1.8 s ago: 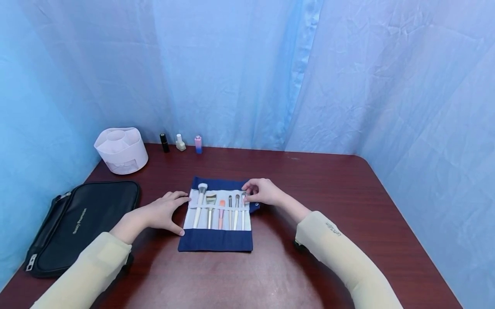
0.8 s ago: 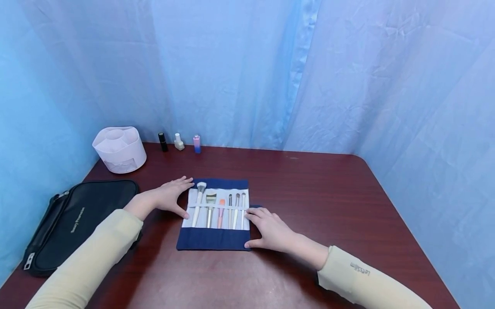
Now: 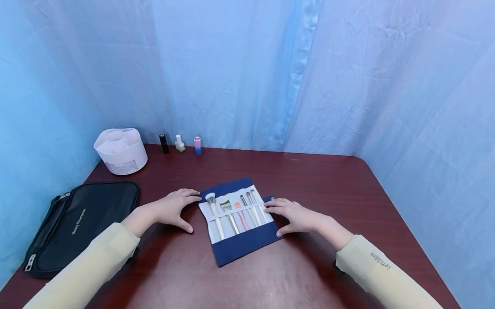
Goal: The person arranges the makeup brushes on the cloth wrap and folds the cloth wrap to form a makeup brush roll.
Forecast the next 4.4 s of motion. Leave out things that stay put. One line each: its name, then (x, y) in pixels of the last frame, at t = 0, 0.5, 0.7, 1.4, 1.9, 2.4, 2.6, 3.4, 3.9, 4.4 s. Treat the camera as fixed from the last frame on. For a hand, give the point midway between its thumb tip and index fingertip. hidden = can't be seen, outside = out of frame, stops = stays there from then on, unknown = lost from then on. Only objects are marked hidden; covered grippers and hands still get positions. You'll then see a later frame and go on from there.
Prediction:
slim white-handled makeup brush: (259, 207) (261, 198) (261, 198) (261, 198) (259, 197) (254, 193) (252, 192) (244, 190) stops
navy blue cloth brush wrap: (238, 220) (245, 217) (245, 216) (244, 217) (243, 216) (245, 215) (245, 216) (244, 215) (244, 214) (244, 211)
left hand: (203, 212) (206, 225) (207, 223) (219, 197) (219, 202) (216, 211) (217, 214) (217, 220) (218, 239) (215, 228)
right hand: (273, 220) (284, 208) (284, 206) (276, 218) (276, 218) (276, 211) (275, 209) (272, 203) (278, 234) (282, 228)

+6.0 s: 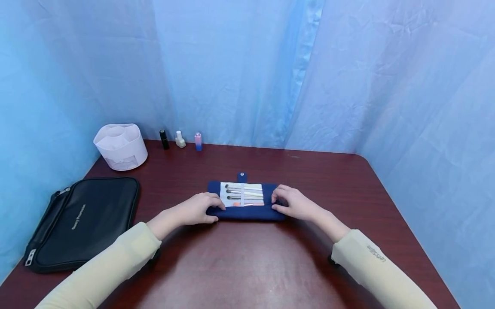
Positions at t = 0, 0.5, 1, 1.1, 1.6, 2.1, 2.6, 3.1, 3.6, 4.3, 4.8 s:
navy blue cloth brush wrap: (244, 203) (244, 201) (244, 197) (244, 195) (242, 191) (243, 190) (242, 195) stops
left hand: (227, 214) (224, 211) (220, 197) (220, 194) (220, 185) (221, 182) (222, 187) (229, 199) stops
right hand: (276, 205) (277, 214) (276, 199) (276, 195) (273, 185) (272, 183) (271, 188) (266, 188) (251, 182) (248, 185) (246, 193)

